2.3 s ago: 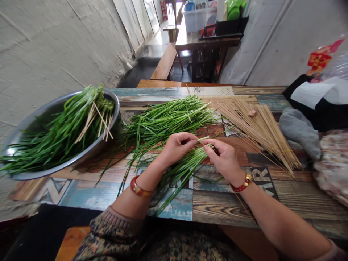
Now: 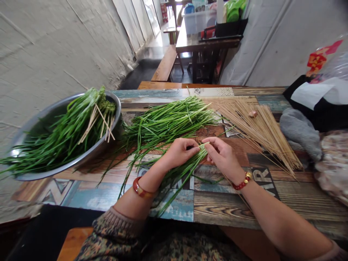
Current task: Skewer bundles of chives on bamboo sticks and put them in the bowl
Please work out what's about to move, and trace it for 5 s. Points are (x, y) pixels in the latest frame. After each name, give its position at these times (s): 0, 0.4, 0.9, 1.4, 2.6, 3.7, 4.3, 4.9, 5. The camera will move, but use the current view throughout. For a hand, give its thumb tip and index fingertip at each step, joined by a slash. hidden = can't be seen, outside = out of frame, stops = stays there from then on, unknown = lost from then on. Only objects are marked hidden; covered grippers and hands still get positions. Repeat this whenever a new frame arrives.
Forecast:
single chive stalk: hidden hidden hidden (162, 147) (167, 154) stops
left hand: (201, 149)/(199, 155) (199, 147)/(200, 149) (186, 139)/(188, 138) (189, 139)/(191, 139) (200, 143)/(197, 148) stops

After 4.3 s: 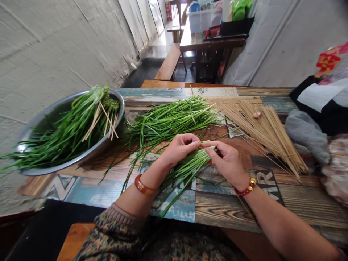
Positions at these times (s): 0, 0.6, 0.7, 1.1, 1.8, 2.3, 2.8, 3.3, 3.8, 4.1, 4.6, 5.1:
bamboo skewer: (229, 183) (230, 184) (230, 184) (229, 184) (229, 184) (230, 184) (230, 185) (230, 185) (228, 185) (227, 185) (220, 171) (219, 170)
right hand: (207, 149)/(202, 147) (207, 149)/(202, 147) (207, 149)/(202, 147) (206, 149)/(203, 147) (207, 149)/(203, 146) (208, 149)/(203, 147) (207, 149)/(205, 147) (206, 149)/(206, 140) (205, 148)/(207, 145) (206, 148)/(207, 139) (209, 152)/(208, 156) (209, 152)/(207, 159)

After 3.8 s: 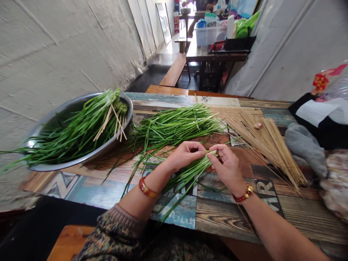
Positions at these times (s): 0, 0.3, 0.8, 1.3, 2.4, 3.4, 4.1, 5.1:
bundle of green chives: (192, 171) (190, 173) (187, 166) (187, 166) (192, 175) (196, 165) (195, 170) (193, 166)
bamboo skewer: (230, 192) (230, 191) (223, 177) (221, 177) (225, 189) (240, 195) (236, 188) (235, 188)
left hand: (209, 154)/(205, 158) (210, 156)/(209, 159) (204, 147)/(204, 150) (206, 147)/(206, 159) (207, 157)/(207, 155) (172, 133)/(171, 135) (193, 146)/(193, 145) (188, 139)/(190, 139)
right hand: (208, 154)/(210, 151) (209, 154)/(210, 146) (213, 158)/(211, 162) (212, 158)/(210, 164) (210, 156)/(208, 148) (220, 150)/(218, 153) (214, 153)/(213, 155) (214, 151)/(212, 152)

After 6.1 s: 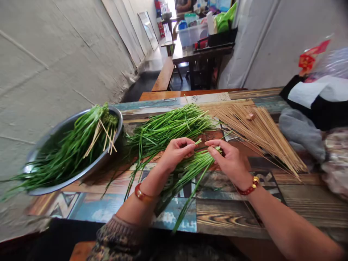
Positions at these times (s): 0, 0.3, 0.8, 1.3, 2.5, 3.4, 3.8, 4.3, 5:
bundle of green chives: (194, 167) (189, 174) stops
single chive stalk: (172, 157) (173, 165) (173, 165) (172, 165) (173, 167) stops
left hand: (199, 146)/(196, 148) (198, 148)/(196, 151) (197, 148)/(196, 151) (198, 149)/(196, 152) (199, 151)/(198, 154) (199, 151)/(198, 155) (199, 152)/(197, 155) stops
right hand: (209, 148)/(205, 146) (203, 155)/(199, 152) (204, 156)/(199, 153) (204, 155)/(199, 153) (204, 156)/(199, 156) (203, 156)/(200, 157) (203, 156)/(201, 158) (203, 157)/(203, 157) (203, 156)/(201, 148)

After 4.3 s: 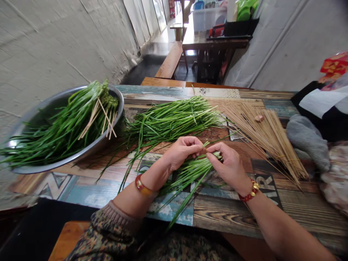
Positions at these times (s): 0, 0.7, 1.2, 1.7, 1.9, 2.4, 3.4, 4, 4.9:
bundle of green chives: (193, 170) (193, 171) (191, 167) (185, 164) (185, 165) (185, 165) (184, 167) (181, 170) (181, 169)
bamboo skewer: (232, 188) (232, 187) (231, 181) (223, 174) (222, 174) (222, 174) (225, 184) (223, 182) (221, 182)
left hand: (206, 148)/(202, 152) (207, 149)/(202, 154) (206, 145)/(202, 148) (200, 139)/(197, 143) (201, 141)/(197, 146) (203, 145)/(199, 150) (190, 130)/(190, 129) (192, 118)/(194, 117) (193, 119)/(191, 114)
right hand: (209, 153)/(208, 153) (208, 152)/(207, 144) (212, 149)/(210, 140) (209, 154)/(209, 160) (208, 154)/(209, 161) (209, 153)/(210, 161) (205, 149)/(204, 149) (206, 149)/(204, 150) (203, 149)/(201, 148)

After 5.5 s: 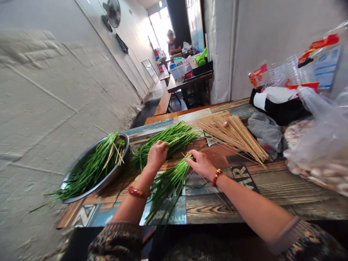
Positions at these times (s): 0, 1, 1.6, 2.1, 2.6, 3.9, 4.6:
bundle of green chives: (173, 178) (178, 174) (178, 172) (179, 171) (180, 172) (180, 172) (179, 176)
single chive stalk: hidden (170, 161) (167, 168) (167, 167) (166, 167) (169, 169) (172, 166)
left hand: (169, 148)/(172, 145) (183, 156)/(185, 156) (181, 155)/(184, 154) (182, 154)/(184, 155) (182, 153)/(184, 155) (185, 157)/(189, 158) (179, 154)/(182, 156)

